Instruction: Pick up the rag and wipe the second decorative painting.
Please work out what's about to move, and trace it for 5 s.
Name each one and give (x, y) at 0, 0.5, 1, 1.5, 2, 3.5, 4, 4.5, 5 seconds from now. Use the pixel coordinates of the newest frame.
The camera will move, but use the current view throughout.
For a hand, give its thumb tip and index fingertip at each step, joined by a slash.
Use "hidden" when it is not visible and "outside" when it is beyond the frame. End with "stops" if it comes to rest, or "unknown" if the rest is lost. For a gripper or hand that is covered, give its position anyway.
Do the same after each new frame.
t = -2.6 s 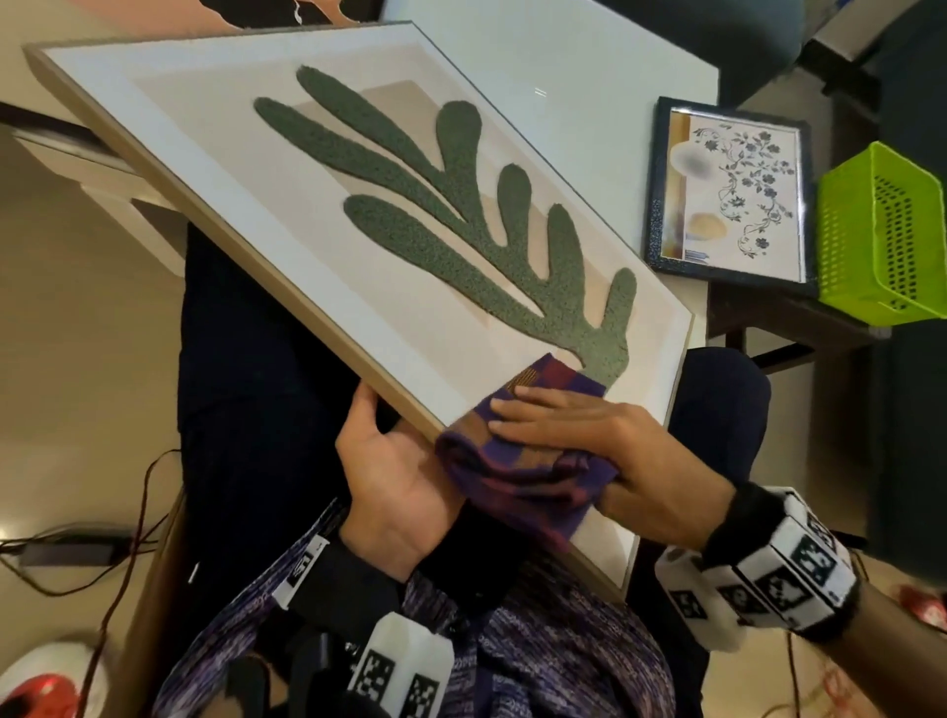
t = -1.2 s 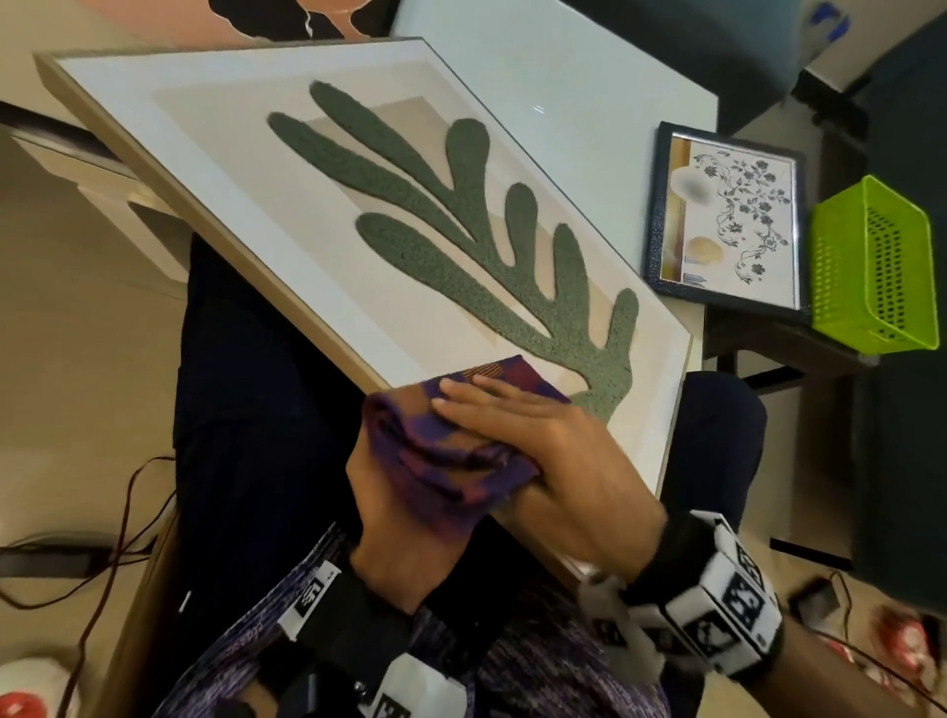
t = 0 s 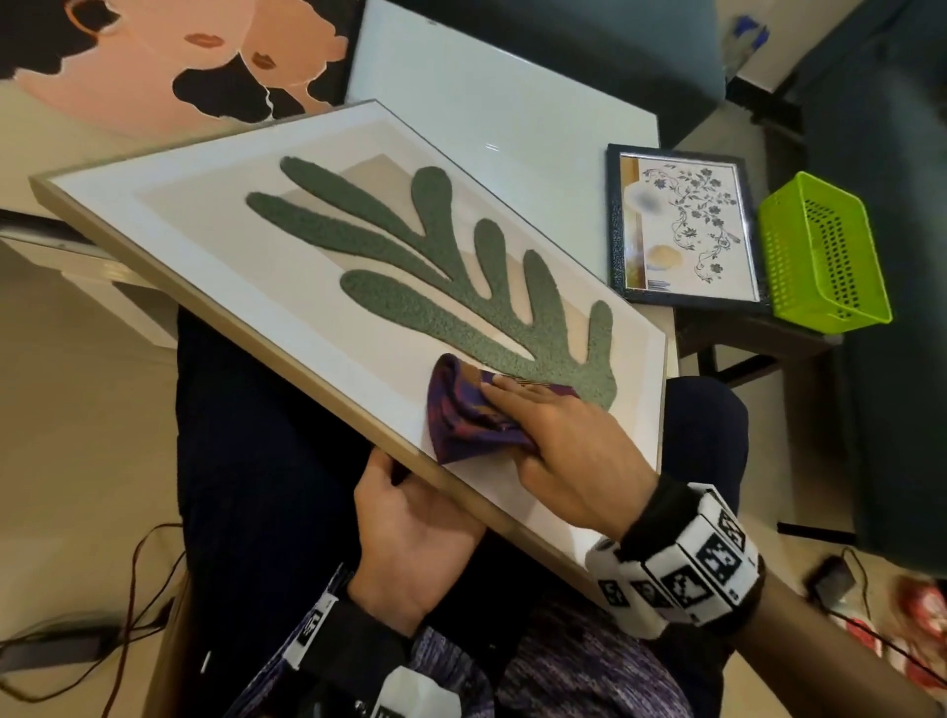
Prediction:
purple checkered rag: (481, 410) (454, 399) (419, 419) (442, 433) (397, 412) (342, 404) (352, 366) (392, 359) (356, 305)
left hand: (413, 425)/(474, 409) (411, 429)/(472, 406) (409, 441)/(453, 409) (413, 434)/(461, 407) (401, 433)/(432, 402) (379, 403)/(415, 385) (355, 412)/(404, 381) (342, 398)/(409, 378) (345, 401)/(402, 380)
right hand: (521, 457)/(472, 388) (491, 447)/(445, 376) (473, 439)/(405, 385) (489, 444)/(420, 395) (459, 425)/(383, 380) (404, 410)/(327, 365) (422, 365)/(330, 345) (426, 353)/(341, 353) (378, 310)/(309, 302)

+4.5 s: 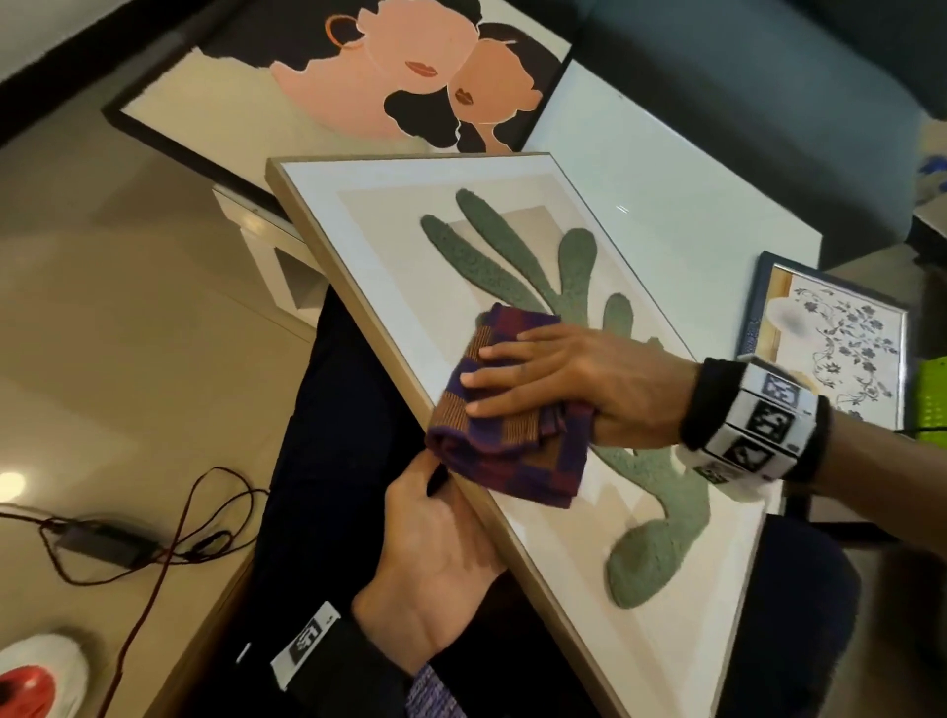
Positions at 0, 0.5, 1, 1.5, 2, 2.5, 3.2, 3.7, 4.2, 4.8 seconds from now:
purple checkered rag: (511, 412) (493, 349) (461, 333) (432, 330) (408, 318) (394, 279) (375, 242) (356, 240) (312, 218) (336, 214)
right hand: (542, 416)/(468, 391) (510, 359)/(454, 333) (485, 349)/(426, 316) (464, 338)/(397, 305) (457, 322)/(372, 296) (443, 282)/(362, 259) (431, 246)/(353, 218) (424, 243)/(341, 216) (381, 225)/(309, 195) (408, 218)/(331, 191)

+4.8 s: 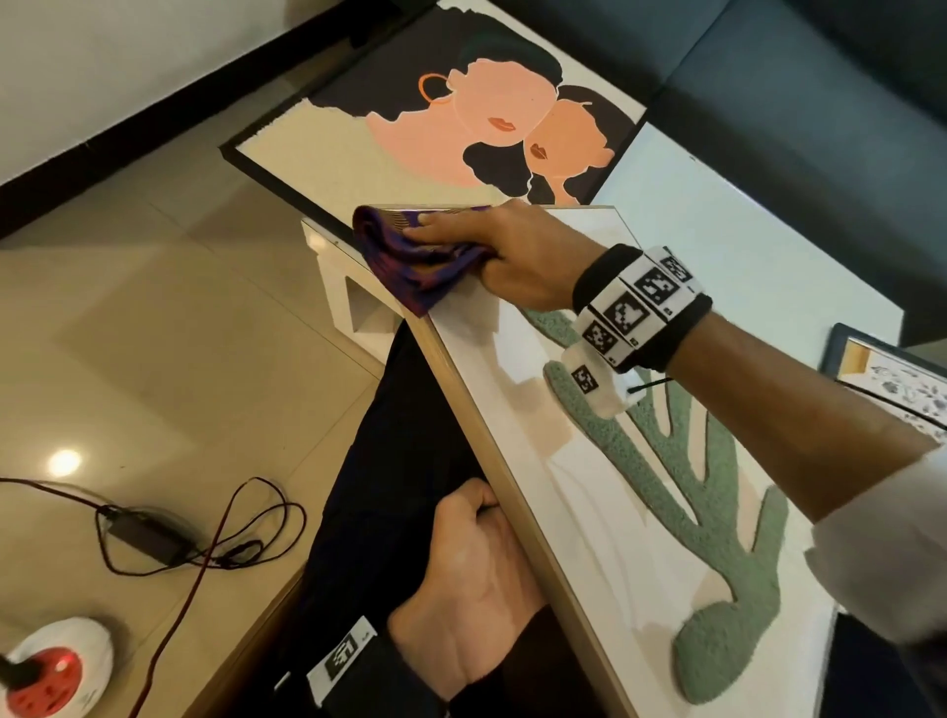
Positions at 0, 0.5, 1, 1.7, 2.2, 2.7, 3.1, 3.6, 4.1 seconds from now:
purple checkered rag: (419, 258) (497, 249) (490, 235) (515, 244) (602, 337) (577, 308) (445, 216) (490, 366) (549, 324)
left hand: (508, 488)/(567, 496) (509, 483)/(580, 490) (514, 482)/(572, 482) (511, 484)/(568, 483) (513, 485)/(571, 485) (508, 485)/(569, 490) (503, 485)/(555, 484) stops
right hand: (486, 267)/(416, 235) (556, 263)/(497, 240) (531, 242)/(519, 259) (530, 241)/(521, 245) (614, 328)/(601, 334) (585, 303)/(565, 304) (489, 231)/(454, 229) (555, 392)/(485, 344) (569, 315)/(551, 311)

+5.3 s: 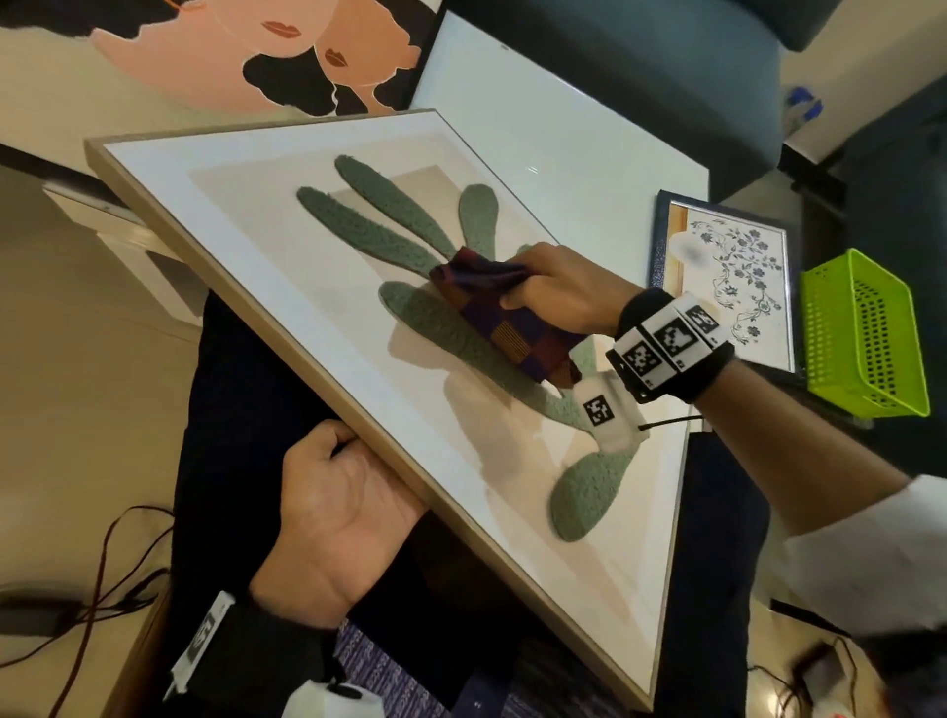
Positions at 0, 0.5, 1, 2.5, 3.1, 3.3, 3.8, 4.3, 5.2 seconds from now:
purple checkered rag: (500, 314) (540, 351) (493, 315) (287, 179) (328, 157) (342, 145) (293, 154) (392, 174) (405, 184)
left hand: (366, 415)/(407, 406) (363, 413)/(408, 399) (365, 413)/(412, 402) (369, 414)/(430, 405) (368, 412)/(427, 405) (369, 412)/(422, 409) (369, 413)/(430, 401) (367, 415)/(422, 407) (299, 374)/(358, 350)
right hand: (507, 297)/(502, 301) (547, 332)/(530, 334) (504, 298)/(483, 308) (343, 164)/(277, 159) (381, 144)/(324, 138) (382, 141)/(334, 130) (361, 157)/(292, 133) (443, 187)/(391, 167) (433, 190)/(419, 193)

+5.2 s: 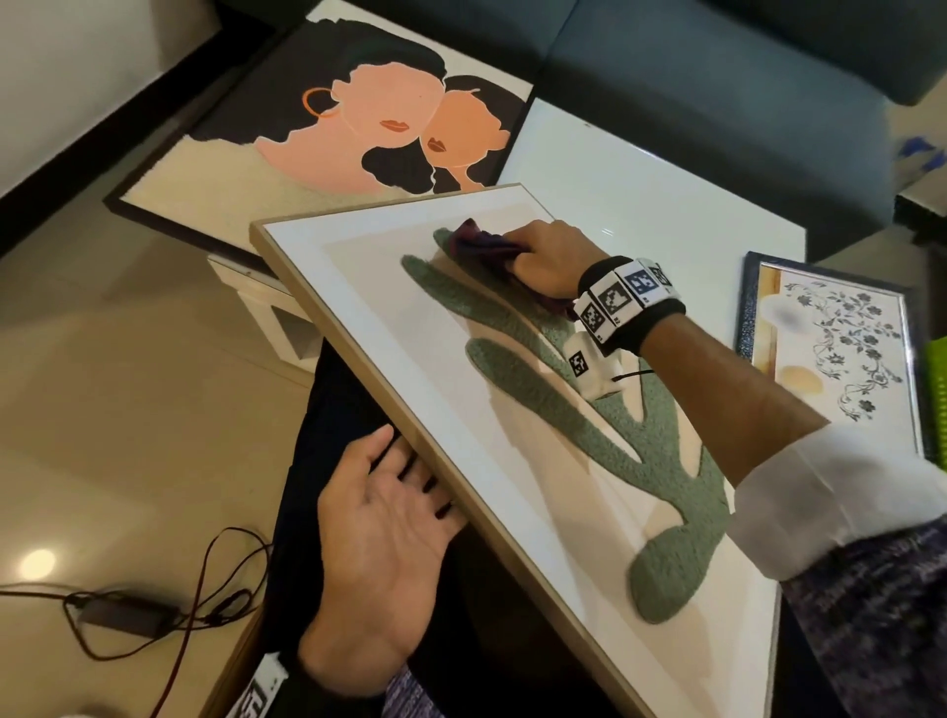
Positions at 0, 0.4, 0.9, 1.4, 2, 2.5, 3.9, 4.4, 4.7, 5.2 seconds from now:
framed green leaf painting: (559, 378) (595, 370) (576, 368) (547, 369) (544, 375) (543, 377) (542, 387) (544, 382) (543, 384) (540, 373)
purple checkered rag: (491, 255) (510, 229) (512, 236) (497, 249) (496, 247) (511, 227) (468, 240) (502, 240) (522, 244) (512, 245)
left hand: (391, 427)/(442, 407) (371, 347)/(422, 347) (326, 260)/(381, 300) (313, 264)/(354, 301) (266, 191)/(298, 214) (368, 197)/(358, 224) (374, 217)/(360, 245) (370, 213)/(347, 239) (372, 220)/(343, 244) (376, 215)/(360, 249)
right hand: (516, 261)/(503, 262) (528, 240)/(515, 232) (526, 241)/(516, 231) (520, 254)/(498, 245) (514, 251)/(497, 252) (528, 227)/(517, 231) (494, 243)/(481, 250) (544, 254)/(503, 233) (565, 252)/(523, 236) (554, 254)/(510, 236)

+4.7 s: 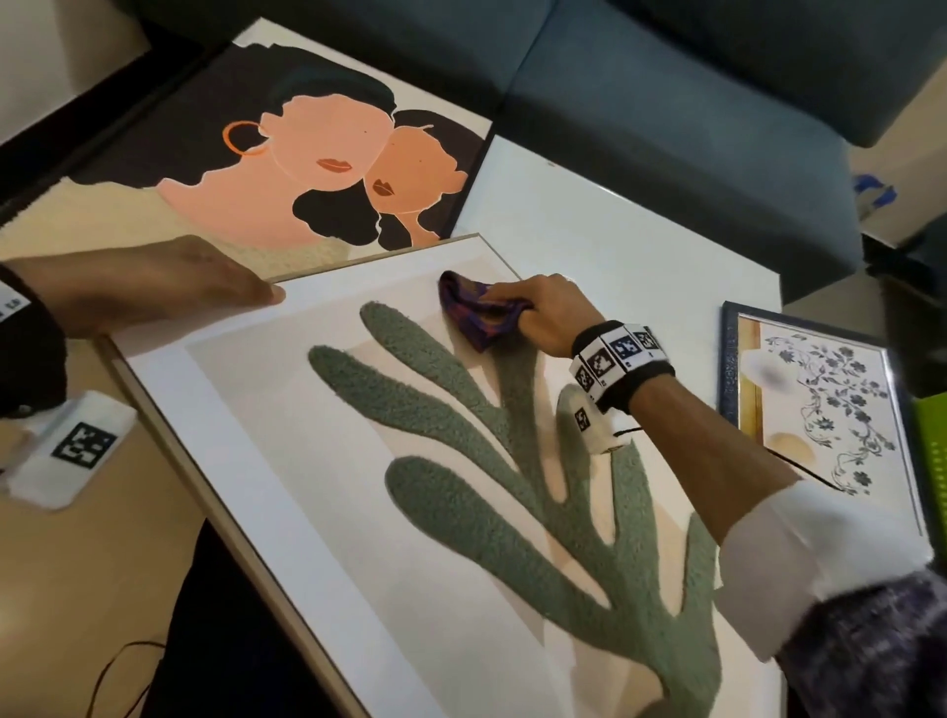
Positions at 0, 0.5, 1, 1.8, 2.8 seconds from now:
purple checkered rag: (479, 309) (467, 311) (454, 319) (442, 280) (407, 276)
left hand: (289, 291)/(257, 317) (288, 291)/(267, 334) (292, 292)/(271, 334) stops
right hand: (529, 320)/(481, 299) (516, 322)/(465, 300) (504, 327)/(450, 308) (490, 295)/(438, 269) (468, 276)/(409, 258)

